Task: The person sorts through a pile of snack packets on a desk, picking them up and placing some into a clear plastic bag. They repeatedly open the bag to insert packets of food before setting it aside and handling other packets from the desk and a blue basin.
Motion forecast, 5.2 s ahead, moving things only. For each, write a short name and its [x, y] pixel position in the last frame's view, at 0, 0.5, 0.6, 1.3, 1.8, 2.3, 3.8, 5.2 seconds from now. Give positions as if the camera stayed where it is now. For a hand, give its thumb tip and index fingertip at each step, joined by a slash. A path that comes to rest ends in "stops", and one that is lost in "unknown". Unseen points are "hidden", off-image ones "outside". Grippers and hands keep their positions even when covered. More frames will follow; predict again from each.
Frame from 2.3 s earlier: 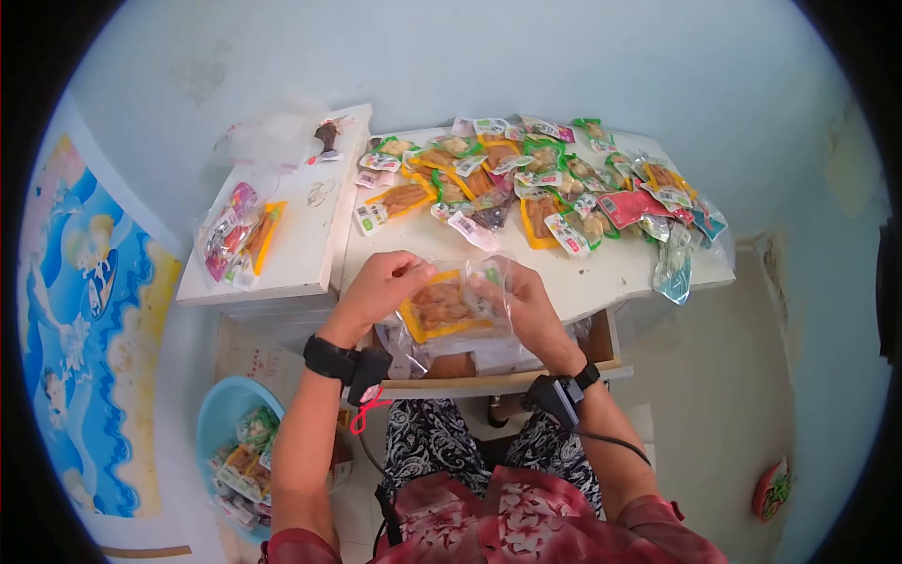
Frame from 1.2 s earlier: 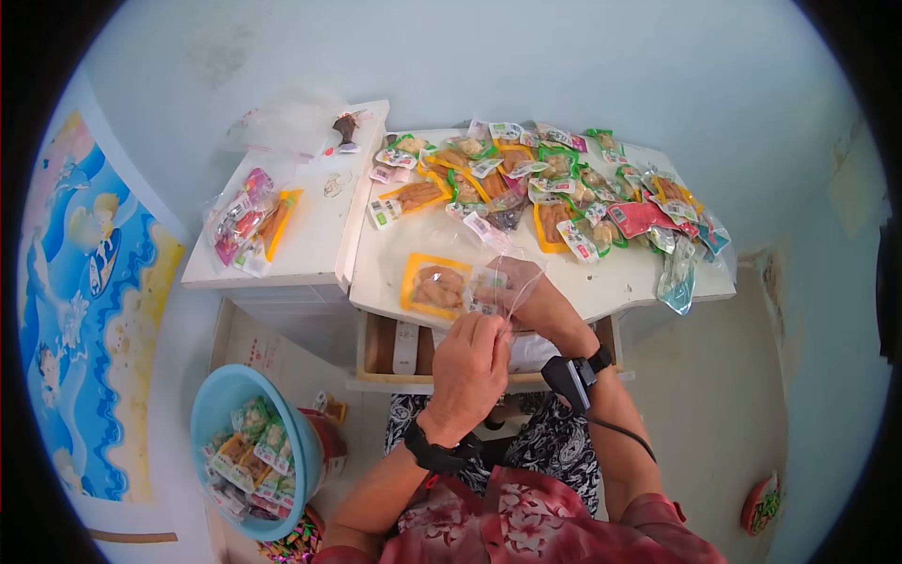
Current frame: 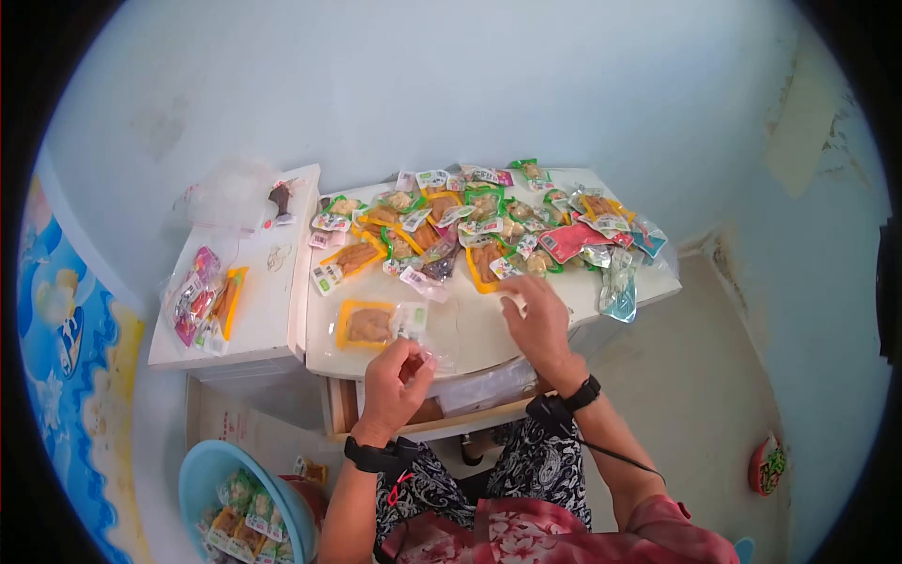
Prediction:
clear plastic zip bag: [395, 329] [398, 323] [401, 321] [400, 324] [400, 325] [409, 325] [409, 325] [436, 340]
yellow-edged snack packet: [381, 324] [381, 324] [381, 324] [381, 324] [381, 324] [381, 324] [381, 324] [396, 338]
yellow-edged snack packet: [485, 261] [485, 261] [485, 261] [481, 257] [488, 271] [514, 321] [493, 329] [423, 323]
green-edged snack packet with white label: [523, 265] [530, 270] [531, 275] [552, 274] stops
left hand: [430, 364]/[423, 364] [431, 363]/[426, 359] [431, 362]/[425, 357] [432, 361]/[427, 356] [435, 362]/[427, 361] [441, 398]/[430, 381] [431, 337]/[406, 319] [408, 360]/[405, 346]
right hand: [503, 305]/[507, 288] [530, 308]/[532, 306] [541, 308]/[543, 305] [475, 278]/[493, 256] [502, 305]/[498, 291] [537, 335]/[517, 309] [523, 353]/[514, 338] [452, 348]/[465, 317]

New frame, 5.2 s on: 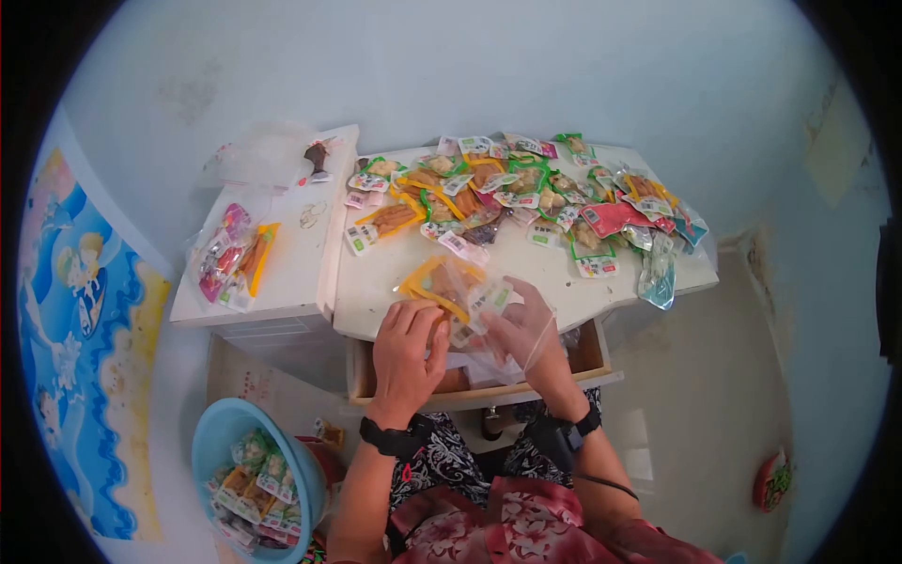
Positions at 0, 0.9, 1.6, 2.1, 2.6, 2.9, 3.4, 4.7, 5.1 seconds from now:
yellow-edged snack packet: [430, 303] [447, 305] [464, 350] [456, 341] [465, 340] [476, 343] [484, 338] [495, 327] [495, 327]
yellow-edged snack packet: [458, 289] [471, 282] [460, 311] [456, 292] [463, 299] [472, 304] [482, 289] [471, 289] [471, 289]
yellow-edged snack packet: [385, 223] [385, 223] [385, 223] [385, 223] [385, 223] [385, 223] [385, 223] [385, 223] [403, 208]
left hand: [441, 326]/[439, 312] [447, 305]/[415, 259] [428, 283]/[429, 282] [405, 279]/[407, 278] [413, 282]/[411, 282] [422, 284]/[419, 283] [461, 332]/[426, 257] [403, 240]/[399, 215] [401, 230]/[398, 212]
right hand: [487, 317]/[503, 287] [490, 327]/[519, 268] [499, 326]/[467, 277] [482, 322]/[484, 247] [484, 322]/[472, 255] [505, 311]/[507, 262] [520, 281]/[520, 258] [527, 286]/[538, 264] [549, 279]/[546, 260]

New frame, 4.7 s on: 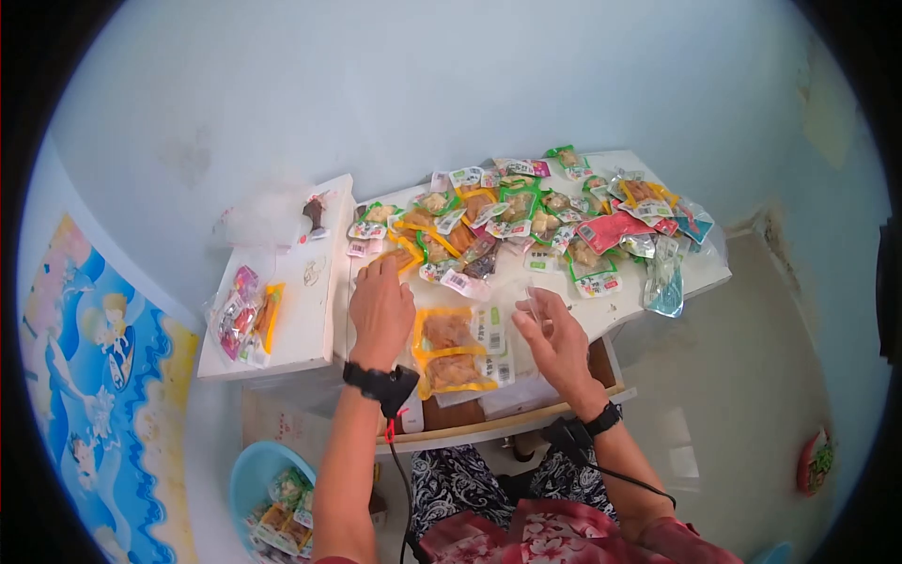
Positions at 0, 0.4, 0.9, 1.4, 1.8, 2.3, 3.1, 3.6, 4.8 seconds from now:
clear plastic zip bag: [472, 343] [477, 343] [479, 345] [522, 305] [522, 305] [475, 337] [448, 341] [441, 342] [486, 331]
yellow-edged snack packet: [465, 372] [465, 372] [465, 372] [465, 372] [465, 372] [465, 372] [419, 374] [416, 370] [445, 366]
yellow-edged snack packet: [396, 259] [401, 252] [375, 224] [514, 339] [618, 338] [562, 333] [451, 329] [431, 327] [467, 318]
left hand: [400, 287]/[393, 263] [402, 274]/[396, 256] [377, 243]/[371, 219] [490, 352]/[480, 305] [495, 371]/[477, 352] [529, 352]/[521, 349] [505, 359]/[506, 355] [504, 362]/[504, 360] [453, 229]/[430, 227]
right hand: [520, 319]/[532, 293] [541, 309]/[539, 288] [566, 305]/[552, 289] [537, 390]/[535, 352] [640, 356]/[638, 342] [582, 341]/[575, 329] [487, 337]/[481, 329] [478, 336]/[480, 324] [537, 323]/[536, 315]

